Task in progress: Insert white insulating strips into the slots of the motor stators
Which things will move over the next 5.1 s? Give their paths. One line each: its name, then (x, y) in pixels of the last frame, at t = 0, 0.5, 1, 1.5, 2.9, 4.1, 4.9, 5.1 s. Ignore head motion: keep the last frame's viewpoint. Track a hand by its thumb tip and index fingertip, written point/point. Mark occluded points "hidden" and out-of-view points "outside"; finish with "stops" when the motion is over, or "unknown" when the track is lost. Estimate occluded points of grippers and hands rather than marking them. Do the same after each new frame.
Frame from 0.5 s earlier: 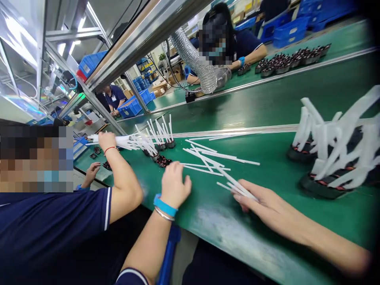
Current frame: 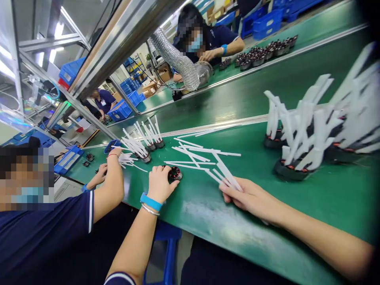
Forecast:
motor stator with copper windings: (174, 174) (189, 169) (225, 173) (228, 179) (210, 179) (227, 191) (231, 191) (229, 193)
bunch of white insulating strips: (227, 174) (248, 165) (283, 158) (265, 164) (263, 172) (257, 169) (263, 170) (264, 169)
left hand: (176, 182)/(170, 170) (195, 180)/(188, 165) (225, 180)/(226, 168) (229, 189)/(236, 175) (220, 186)/(226, 178) (229, 197)/(241, 188) (232, 194)/(244, 186) (233, 196)/(244, 188)
right hand: (217, 187)/(226, 198) (228, 179)/(226, 187) (253, 169)/(259, 178) (239, 185)/(244, 188) (242, 182)/(242, 192) (232, 192)/(243, 195) (234, 189)/(263, 201) (235, 188)/(261, 201)

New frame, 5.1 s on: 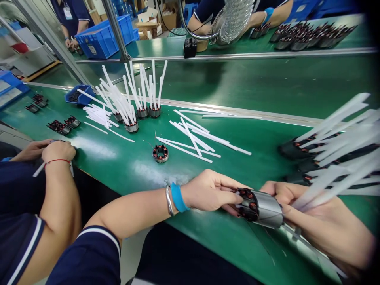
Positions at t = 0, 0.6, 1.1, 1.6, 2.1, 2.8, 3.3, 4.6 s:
motor stator with copper windings: (261, 208) (242, 196) (247, 198) (245, 192) (247, 201) (242, 195) (237, 188) (250, 209)
bunch of white insulating strips: (321, 188) (325, 204) (361, 170) (279, 179) (270, 178) (337, 178) (322, 212) hidden
left hand: (245, 202)/(262, 195) (264, 206)/(246, 190) (242, 200)/(256, 191) (255, 194)/(247, 180) (235, 202)/(246, 193) (257, 206)/(249, 187) (246, 196)/(251, 180) (238, 208)/(251, 199)
right hand: (259, 198)/(283, 217) (301, 188)/(303, 212) (302, 185)/(294, 191) (262, 188)/(255, 192) (251, 199)/(250, 203) (302, 178)/(265, 181) (339, 219)/(363, 247) (265, 201)/(277, 217)

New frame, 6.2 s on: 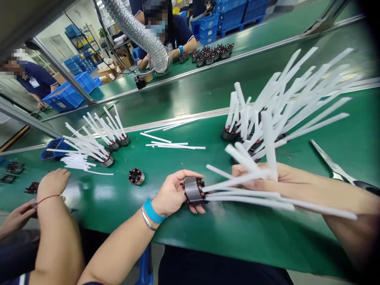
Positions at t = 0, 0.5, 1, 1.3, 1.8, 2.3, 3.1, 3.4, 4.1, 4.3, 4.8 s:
motor stator with copper windings: (194, 191) (206, 195) (212, 195) (213, 197) (202, 194) (193, 186) (210, 187) (216, 189) (221, 191) (222, 192) (214, 192)
bunch of white insulating strips: (255, 162) (236, 174) (229, 172) (225, 171) (242, 148) (241, 148) (240, 146) (232, 158) (229, 169) (225, 167) (232, 161)
left hand: (206, 193)/(202, 177) (204, 202)/(211, 182) (199, 196)/(207, 186) (199, 201)/(207, 189) (200, 192)/(198, 182) (198, 191)/(200, 175) (200, 194)/(206, 175) (200, 186)/(205, 179) (198, 194)/(195, 187) (198, 194)/(197, 186) (199, 198)/(194, 185)
right hand: (243, 183)/(234, 191) (220, 193)/(232, 199) unknown

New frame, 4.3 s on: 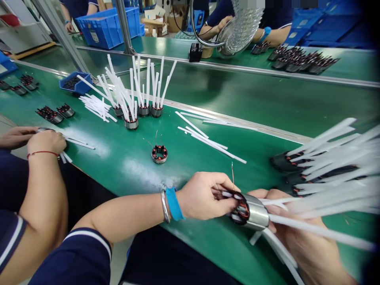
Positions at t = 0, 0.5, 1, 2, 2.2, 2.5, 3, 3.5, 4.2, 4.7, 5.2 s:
motor stator with copper windings: (251, 211) (243, 208) (216, 181) (284, 176) stops
motor stator with copper windings: (159, 154) (159, 154) (159, 154) (159, 154) (159, 154) (214, 161) (238, 192) (237, 200) (233, 197) (226, 186) (233, 191)
bunch of white insulating strips: (318, 202) (341, 202) (356, 176) (295, 250) (281, 267) (293, 189) (287, 189) (276, 188) (331, 184) (323, 192) hidden
left hand: (239, 206)/(240, 196) (240, 211)/(239, 195) (247, 184)/(237, 182) (165, 169)/(161, 131) (164, 167)/(165, 149) (225, 177)/(211, 154) (253, 211)/(240, 186) (239, 202)/(236, 192) (237, 201)/(235, 189) (241, 192)/(229, 180) (244, 189)/(238, 183)
right hand: (263, 203)/(265, 217) (269, 199)/(260, 204) (296, 181)/(283, 199) unknown

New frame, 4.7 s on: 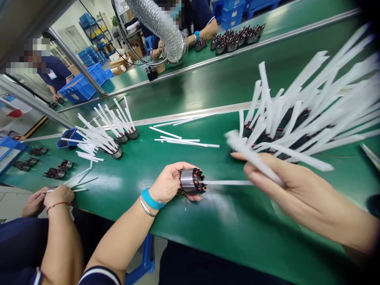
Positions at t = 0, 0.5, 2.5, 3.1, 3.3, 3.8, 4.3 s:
motor stator with copper windings: (192, 181) (198, 183) (199, 186) (213, 196) (212, 196) (212, 205) (212, 222)
bunch of white insulating strips: (254, 158) hidden (232, 185) hidden hidden hidden hidden
left hand: (200, 182)/(198, 174) (199, 180)/(205, 174) (205, 192)/(207, 178) (219, 197)/(218, 186) (214, 199)/(212, 189) (202, 210)/(215, 196) (200, 219)/(220, 213)

